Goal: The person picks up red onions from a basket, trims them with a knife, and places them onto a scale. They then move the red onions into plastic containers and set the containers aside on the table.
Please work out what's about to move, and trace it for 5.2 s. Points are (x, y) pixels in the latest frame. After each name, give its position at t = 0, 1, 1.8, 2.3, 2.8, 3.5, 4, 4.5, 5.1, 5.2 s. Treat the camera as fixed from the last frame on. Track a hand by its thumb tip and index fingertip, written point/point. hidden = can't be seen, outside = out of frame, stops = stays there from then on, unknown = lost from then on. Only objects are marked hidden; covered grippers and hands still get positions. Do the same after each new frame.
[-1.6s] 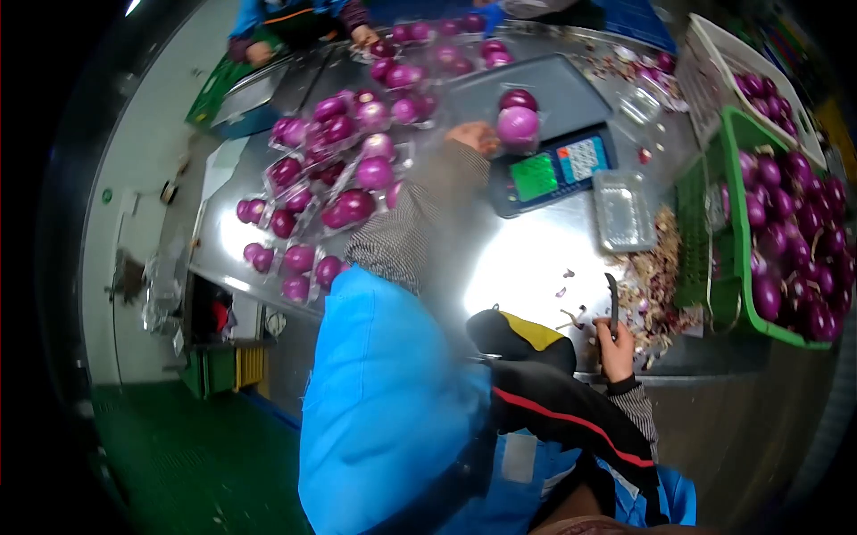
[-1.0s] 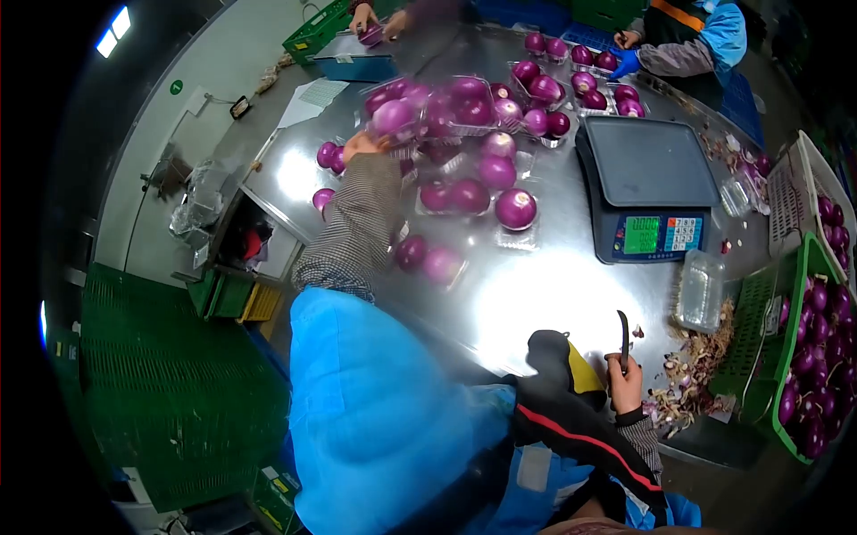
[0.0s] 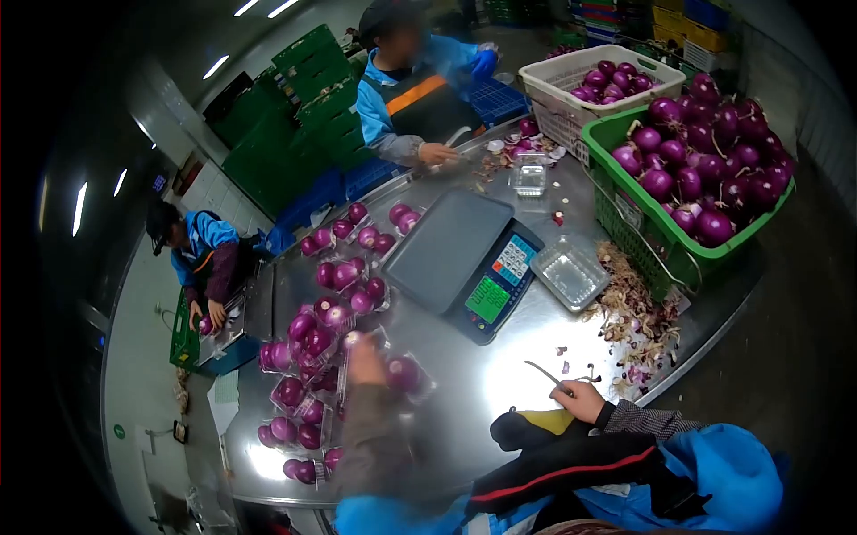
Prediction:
curved knife: (546, 376) (638, 356) (642, 349) (687, 347) (722, 296) (707, 319) (694, 310) (677, 334) (668, 326) (665, 318)
clear plastic container: (570, 274) (571, 269) (556, 336) (543, 380) stops
red onion: (714, 227) (714, 227) (714, 227) (721, 218) (711, 262) (677, 315) (669, 325) (669, 342) (665, 320) (668, 319)
left hand: (375, 350)/(371, 339) (590, 289)/(577, 286) (672, 260)/(687, 238) (712, 231)/(727, 209) (720, 260)/(699, 236) (684, 307)/(666, 290) (673, 341)/(657, 297) (671, 339)/(664, 317) (674, 345)/(652, 293) (676, 345)/(652, 292)
right hand: (554, 394)/(556, 392) (638, 376)/(636, 372) (644, 364)/(639, 364) (685, 352)/(681, 354) (730, 311)/(733, 292) (703, 335)/(711, 309) (692, 330)/(683, 330) (695, 340)/(691, 321) (682, 340)/(685, 315) (681, 335)/(684, 315)

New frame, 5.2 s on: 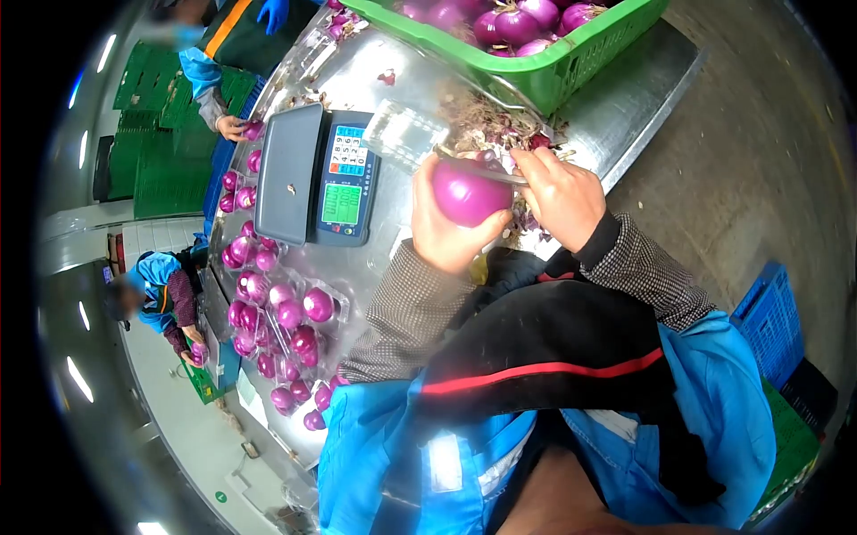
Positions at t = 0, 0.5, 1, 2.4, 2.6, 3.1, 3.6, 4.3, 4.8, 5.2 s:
curved knife: (490, 174) (479, 164) (481, 187) (489, 217) (496, 218) (546, 177) (560, 175) (451, 188) (482, 194) (483, 175)
red onion: (471, 189) (445, 204) (280, 196) (409, 264) (412, 264) (422, 267) (422, 267) hidden hidden hidden
red onion: hidden hidden hidden hidden hidden outside outside (441, 200) (424, 207) (446, 205)
left hand: (505, 216)/(439, 155) (473, 227)/(423, 171) (298, 185)/(264, 196) (427, 274)/(397, 237) (409, 236)/(391, 207) (465, 10)/outside (465, 13)/outside (451, 222)/(440, 165) (460, 225)/(398, 178) (473, 227)/(425, 172)
right hand: (529, 189)/(522, 161) (478, 199)/(476, 186) (485, 218)/(483, 211) (487, 230)/(487, 223) (492, 229)/(496, 228) (546, 190)/(544, 187) (562, 187)/(561, 181) (506, 182)/(478, 153) (514, 200)/(496, 168) (478, 201)/(481, 182)

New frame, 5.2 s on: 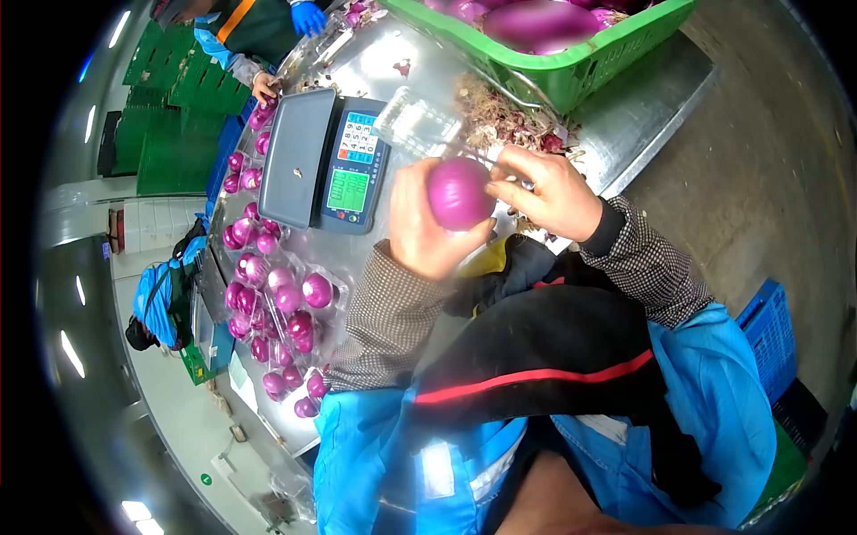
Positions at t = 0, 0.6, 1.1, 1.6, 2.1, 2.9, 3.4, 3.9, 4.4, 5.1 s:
curved knife: (498, 167) (508, 141) (460, 194) (524, 161) (461, 195) (452, 228) (490, 195) (509, 170) (467, 169) (384, 223)
red onion: (459, 194) (472, 183) (450, 217) (441, 230) (434, 209) (439, 205) (431, 228) (433, 246) (459, 220) (387, 251)
left hand: (484, 218)/(441, 160) (483, 221)/(447, 162) (460, 229)/(438, 184) (459, 254)/(429, 195) (472, 231)/(407, 186) (435, 213)/(451, 183) (387, 218)/(445, 194) (384, 238)/(447, 200) (443, 228)/(447, 208) (439, 281)/(405, 258)
right hand: (492, 192)/(496, 174) (496, 185)/(483, 167) (507, 189)/(493, 175) (541, 175)/(529, 157) (508, 199)/(489, 172) (488, 206)/(482, 190) (499, 193)/(495, 179) (511, 179)/(507, 169) (471, 222)/(466, 192) (407, 258)/(399, 214)

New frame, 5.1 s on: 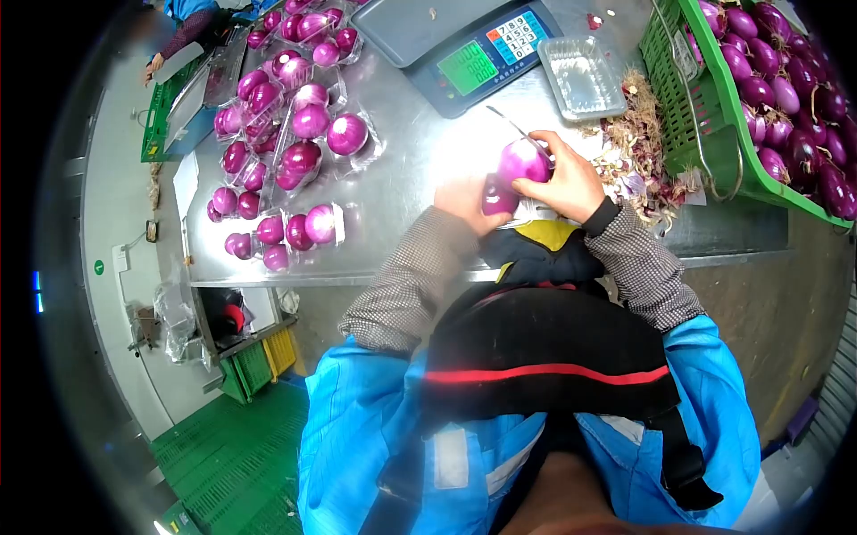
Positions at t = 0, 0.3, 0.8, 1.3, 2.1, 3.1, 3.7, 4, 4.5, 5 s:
curved knife: (520, 132) (528, 126) (521, 115) (509, 122) (492, 132) (436, 153) (572, 161) (624, 200) (624, 200) (653, 210)
clear plastic container: (493, 194) (494, 187) (503, 194) (496, 201) (475, 193) (265, 193) (257, 194) stops
red onion: (497, 195) (497, 188) (501, 200) (493, 211) (463, 208) (261, 208) stops
red onion: (525, 165) (526, 159) (527, 151) (494, 163) (493, 164) (263, 172) (256, 178) stops
clear plastic container: (583, 79) (583, 79) (583, 79) (583, 79) (583, 79) (583, 79) (583, 79) (585, 75) (520, 163) (562, 187)
left hand: (507, 221)/(489, 174) (509, 217)/(488, 173) (507, 224)/(500, 185) (483, 241)/(472, 202) (435, 211)/(441, 205) (248, 222)/(246, 222) (561, 104)/(562, 89) (585, 121)/(576, 106) (536, 140)/(523, 133) (739, 117)/(765, 104)
right hand: (519, 183)/(537, 137) (517, 172)/(539, 134) (518, 161)/(538, 124) (492, 164)/(489, 136) (489, 156)/(499, 152) (441, 185)/(444, 179) (560, 183)/(556, 182) (610, 220)/(608, 217) (611, 219)/(609, 217) (645, 230)/(642, 225)

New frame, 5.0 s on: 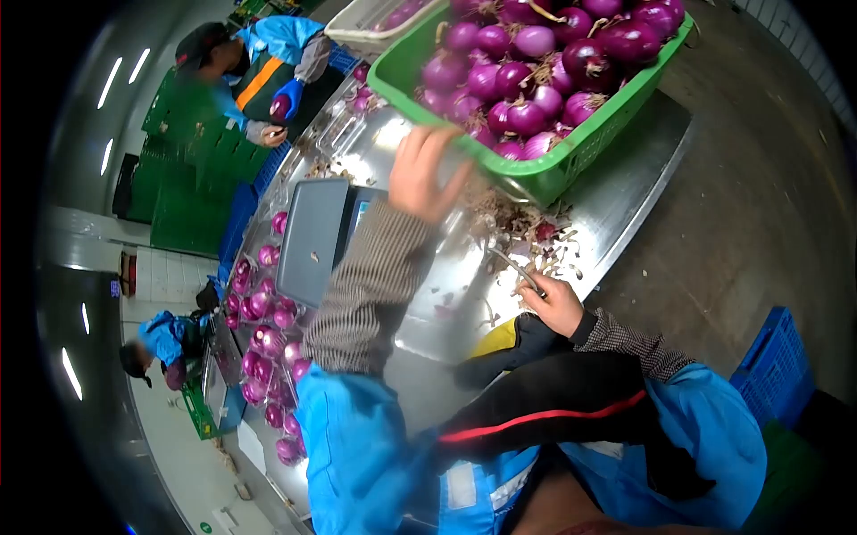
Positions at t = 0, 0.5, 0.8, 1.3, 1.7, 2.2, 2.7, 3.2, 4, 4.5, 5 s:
curved knife: (520, 270) (582, 252) (591, 243) (491, 268) (535, 262) (514, 264) (504, 285) (510, 277) (433, 323) (463, 322) hidden
red onion: hidden (508, 76) (485, 77) (480, 272) (466, 270) (473, 284) (477, 299) (467, 304) (422, 348) (395, 342) (405, 334)
left hand: (463, 166)/(459, 132) (512, 92)/(534, 64) (480, 71)/(475, 54) (448, 266)/(491, 248) (461, 281)/(449, 237) (490, 308)/(466, 258) (496, 322)/(468, 271) (486, 325)/(455, 280) (437, 363)/(407, 328) (409, 352)/(381, 327) (388, 314)/(370, 295)
right hand: (524, 291)/(525, 286) (579, 267)/(577, 262) (589, 249)/(586, 240) (536, 269)/(528, 246) (537, 277)/(531, 247) (515, 280)/(509, 269) (538, 284)/(524, 267) (509, 293)/(507, 270) (432, 342)/(431, 321) (458, 343)/(466, 339) (506, 349)/(507, 340)

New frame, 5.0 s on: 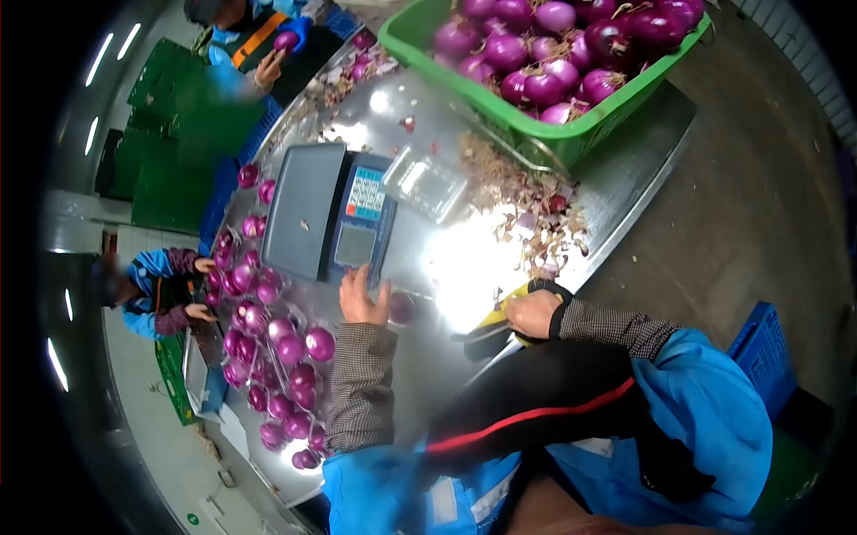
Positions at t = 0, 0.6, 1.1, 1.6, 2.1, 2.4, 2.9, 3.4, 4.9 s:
curved knife: hidden hidden hidden (487, 239) (515, 268) (517, 245) (512, 225) (502, 265) (500, 289)
red onion: hidden (476, 39) (495, 21) (472, 250) (475, 302) (456, 283) (475, 262) (483, 278) (394, 291)
left hand: (387, 285)/(368, 264) (515, 63)/(496, 29) (510, 26)/(482, 8) (496, 270)/(459, 214) (487, 313)/(468, 266) (451, 289)/(449, 250) (499, 289)/(464, 233) (499, 298)/(485, 251) (413, 293)/(372, 285)
right hand: (512, 324)/(512, 315) (529, 305)/(534, 294) (559, 253)/(556, 246) (537, 242)/(530, 232) (534, 254)/(523, 244) (533, 256)/(520, 232) (517, 250)/(511, 241) (539, 257)/(523, 239) (506, 293)/(504, 284)

